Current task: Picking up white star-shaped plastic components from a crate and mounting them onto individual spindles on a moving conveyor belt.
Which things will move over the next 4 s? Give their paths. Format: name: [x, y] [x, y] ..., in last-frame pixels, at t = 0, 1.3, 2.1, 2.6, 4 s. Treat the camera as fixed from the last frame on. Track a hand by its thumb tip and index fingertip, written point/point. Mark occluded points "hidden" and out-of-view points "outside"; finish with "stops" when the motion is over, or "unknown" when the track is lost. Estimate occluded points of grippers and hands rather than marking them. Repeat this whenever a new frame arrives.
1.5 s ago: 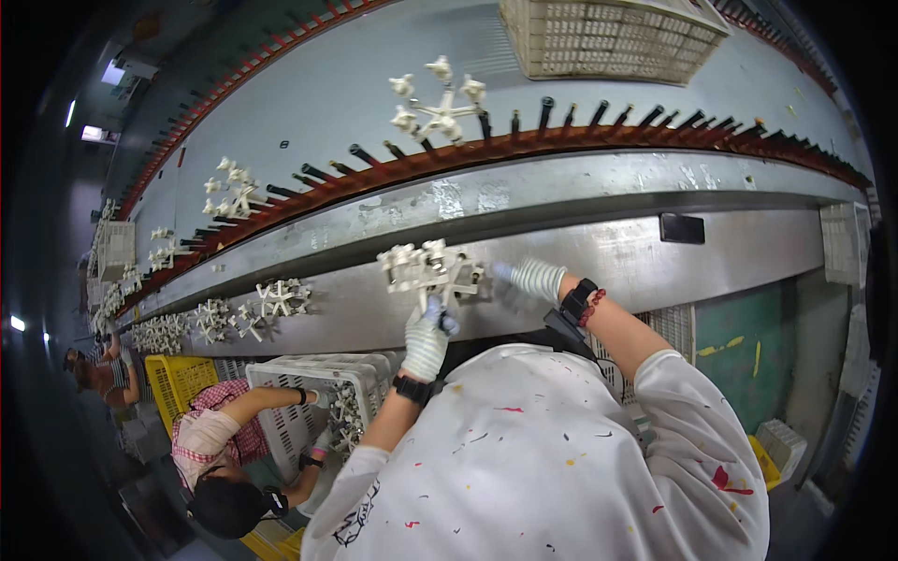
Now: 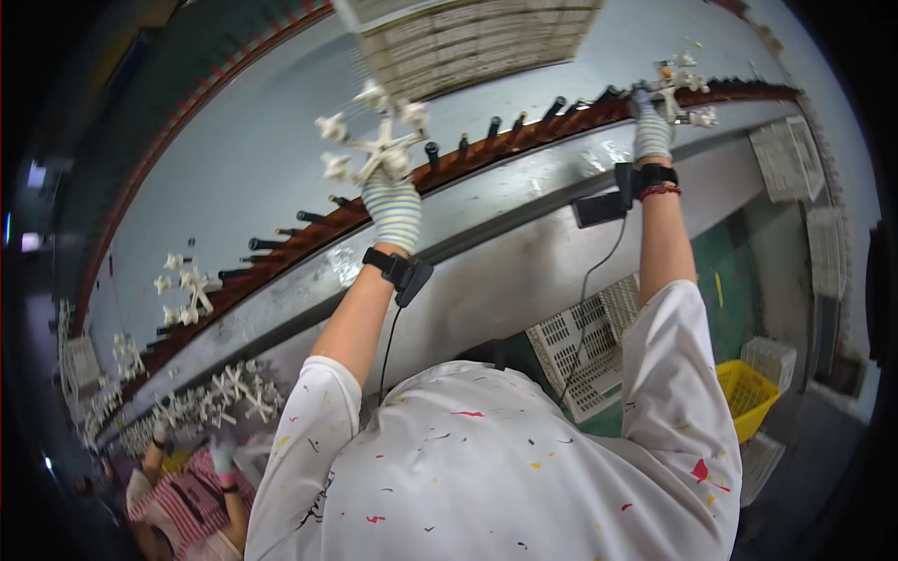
white star-shaped plastic component: [373, 137] [191, 309] [191, 309] [191, 309] hidden
white star-shaped plastic component: [681, 91] [452, 136] stops
white star-shaped plastic component: hidden [229, 396] [305, 367] [670, 172] [535, 107]
white star-shaped plastic component: [255, 393] [255, 393] [440, 326] [698, 256] [751, 83]
left hand: [398, 169]/[393, 161] [350, 370]/[345, 357] [294, 364]/[290, 365] [649, 242]/[647, 230] [492, 122]/[498, 117]
right hand: [643, 92]/[645, 87] [403, 355]/[409, 354] [462, 314]/[475, 313] [665, 275]/[655, 263] [704, 90]/[706, 86]

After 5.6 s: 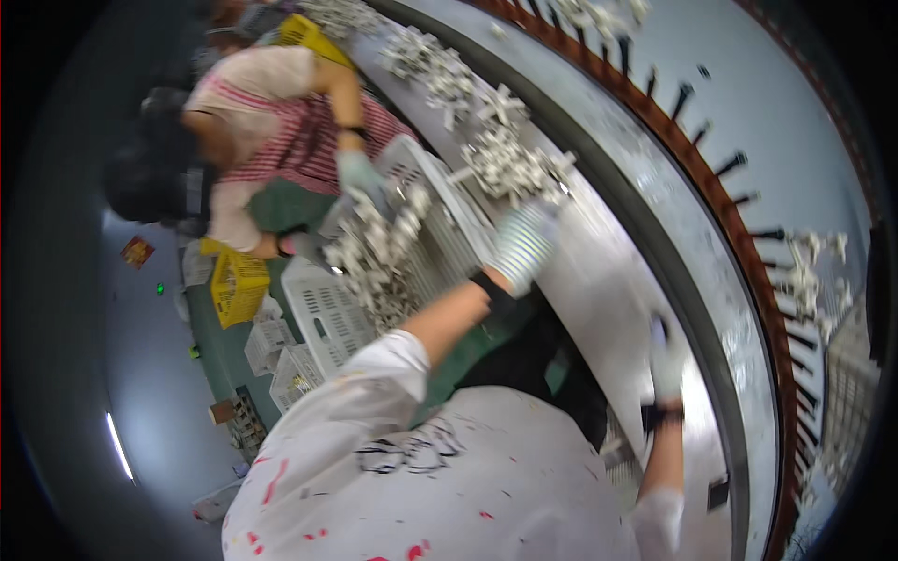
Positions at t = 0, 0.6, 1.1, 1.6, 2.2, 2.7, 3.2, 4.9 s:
white star-shaped plastic component: hidden [577, 220] [708, 452] outside hidden hidden hidden hidden
white star-shaped plastic component: hidden [477, 194] [668, 363] [719, 510] [715, 506] [770, 469] hidden hidden
white star-shaped plastic component: hidden hidden hidden hidden outside [743, 517] [744, 544] hidden
white star-shaped plastic component: hidden hidden [609, 353] [662, 456] [658, 469] [670, 465] stops
left hand: [555, 231]/[557, 225] [493, 202]/[488, 189] [648, 365]/[632, 346] [727, 462]/[709, 464] [705, 486]/[687, 499] [734, 495]/[731, 485] [803, 520]/[805, 515] [653, 433]/[658, 425]
right hand: [664, 323]/[664, 312] [596, 217]/[594, 209] [681, 419]/[680, 417] [719, 546]/[713, 541] [806, 473]/[808, 468] [688, 445]/[688, 435] [720, 482]/[723, 477] [780, 534]/[779, 536]

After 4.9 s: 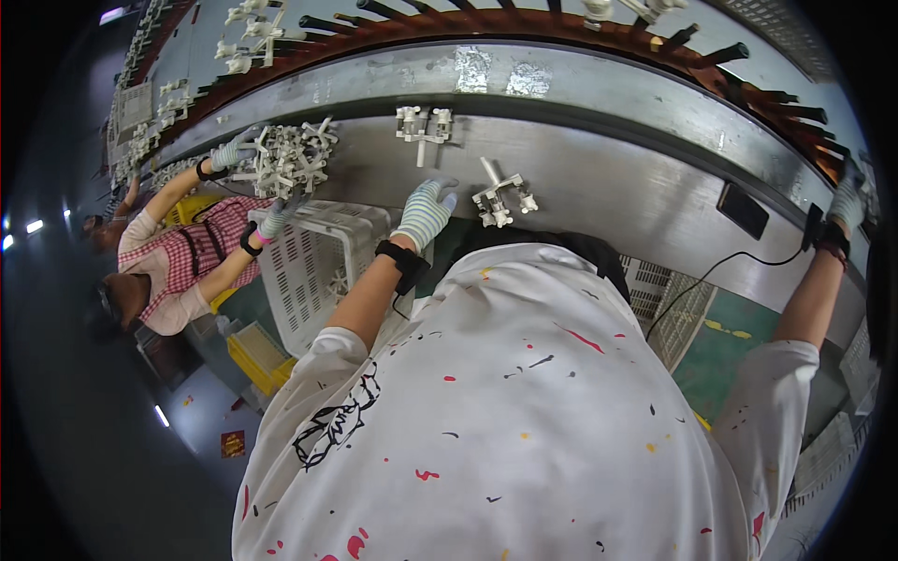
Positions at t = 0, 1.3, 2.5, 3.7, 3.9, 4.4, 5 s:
white star-shaped plastic component: [502, 196] [785, 225] hidden [744, 13] stops
white star-shaped plastic component: [422, 126] [534, 132] [633, 135] hidden hidden hidden hidden
white star-shaped plastic component: hidden hidden hidden hidden hidden [465, 203] [450, 185]
left hand: [451, 192]/[454, 182] [539, 182]/[546, 173] [606, 181]/[602, 171] [776, 210]/[791, 201] [712, 197]/[719, 190] [577, 223]/[576, 215] [463, 158]/[449, 151]
right hand: [844, 164]/[850, 171] [771, 260]/[768, 235] unknown

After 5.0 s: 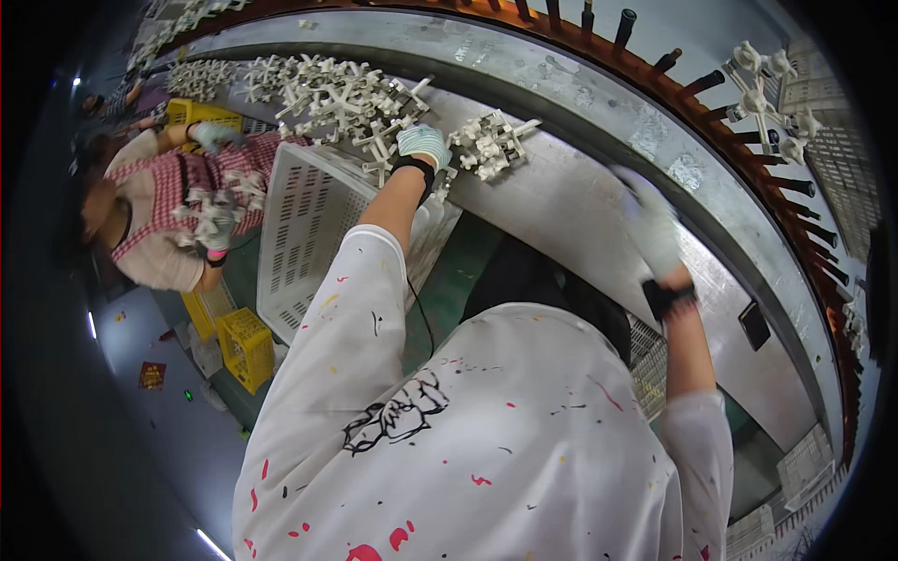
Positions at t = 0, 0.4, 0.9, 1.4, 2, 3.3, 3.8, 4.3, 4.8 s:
white star-shaped plastic component: [494, 143] [505, 150] [643, 231] [719, 298] [851, 413] [797, 160] stops
white star-shaped plastic component: hidden hidden [632, 233] [701, 301] [735, 356] [799, 357] [864, 323] [841, 269] [760, 107]
white star-shaped plastic component: [428, 171] [453, 158] [562, 171] [616, 191] [740, 275] [709, 240] [692, 237] [668, 219] [728, 233]
left hand: [449, 151]/[438, 142] [470, 148]/[458, 139] [540, 157]/[538, 151] [561, 176]/[568, 174] [699, 307]/[697, 293] [670, 267]/[669, 260] [659, 264]/[658, 256] [640, 249]/[642, 242] [685, 248]/[685, 242]
right hand: [636, 196]/[630, 173] [543, 153]/[545, 149] [664, 244]/[656, 266] [730, 293]/[713, 303] [839, 336]/[844, 332] [770, 336]/[772, 328] [851, 299]/[851, 298] [823, 252]/[822, 253] [717, 268]/[708, 245]

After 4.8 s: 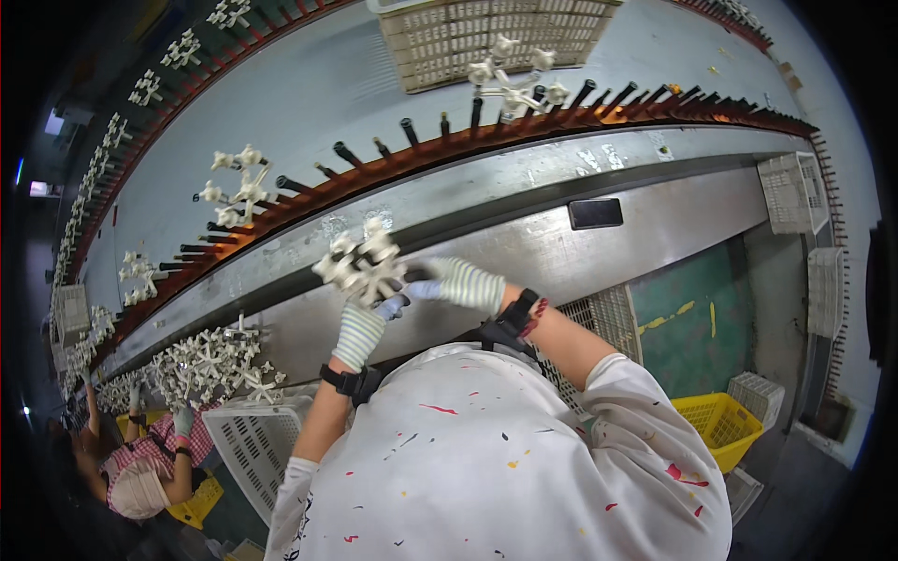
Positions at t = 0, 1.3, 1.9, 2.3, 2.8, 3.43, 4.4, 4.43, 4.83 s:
white star-shaped plastic component: [362, 262] [628, 74] [620, 43] stops
white star-shaped plastic component: hidden hidden [275, 308] [275, 308] [284, 304] [458, 252] [564, 17] [554, 21] [474, 63]
white star-shaped plastic component: hidden hidden [289, 358] [274, 357] [281, 353] [355, 258] [345, 275] [345, 276] [339, 297]
white star-shaped plastic component: hidden hidden hidden hidden hidden [410, 289] [460, 269] stops
left hand: [396, 296]/[395, 289] [396, 314]/[398, 307] [270, 353]/[266, 354] [265, 348]/[259, 356] [278, 353]/[275, 352] [357, 272]/[359, 273] [367, 296]/[376, 290] [368, 296]/[377, 291] [364, 310]/[371, 307]
right hand: [421, 282]/[410, 268] [591, 89]/[595, 87] [463, 247]/[456, 246] [273, 288]/[263, 286] [275, 296]/[277, 294] [464, 262]/[472, 269] [522, 38]/[521, 39] [512, 40]/[513, 45] [436, 103]/[441, 92]

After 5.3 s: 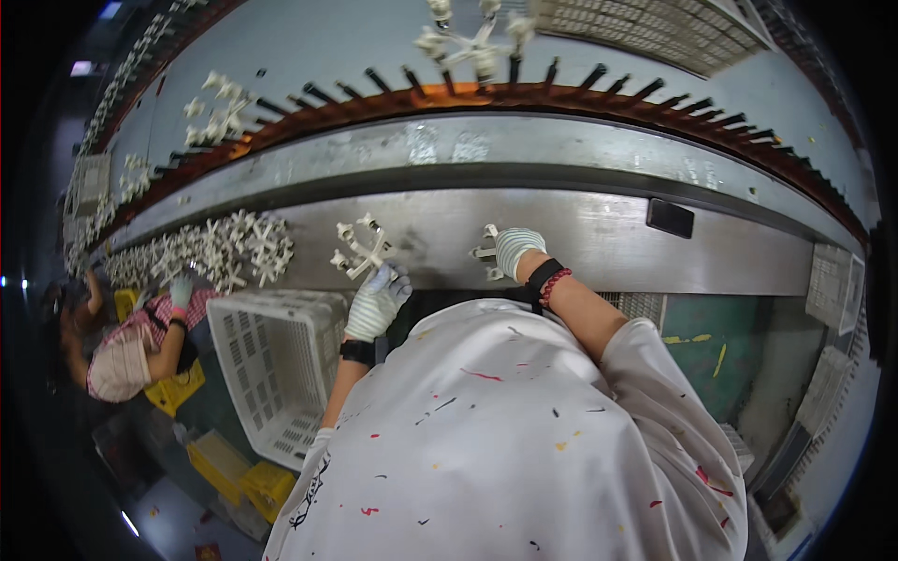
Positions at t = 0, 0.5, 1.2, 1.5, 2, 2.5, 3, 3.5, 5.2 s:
white star-shaped plastic component: [361, 247] [401, 217] [393, 231] [365, 232] [385, 194] [445, 162] [692, 54] [642, 1] outside
white star-shaped plastic component: [494, 252] [785, 183] [607, 55] [325, 54] stops
white star-shaped plastic component: hidden hidden hidden hidden [247, 257] [275, 224] [356, 177] [407, 197] [780, 69]
white star-shaped plastic component: hidden hidden hidden hidden hidden [285, 218] [373, 166] [364, 192] [448, 236]
left hand: [385, 268]/[393, 266] [415, 245]/[425, 241] [414, 252]/[422, 250] [399, 243]/[405, 239] [360, 242]/[358, 233] [272, 219]/[269, 218] [337, 189]/[344, 184] [407, 241]/[420, 236] [442, 261]/[451, 250]
right hand: [504, 252]/[505, 240] [727, 165]/[723, 160] [595, 96]/[599, 100] [534, 117]/[536, 113] [406, 213]/[406, 227] [493, 198]/[485, 214] [656, 62]/[659, 53] [622, 32]/[612, 19] [748, 81]/[747, 66]

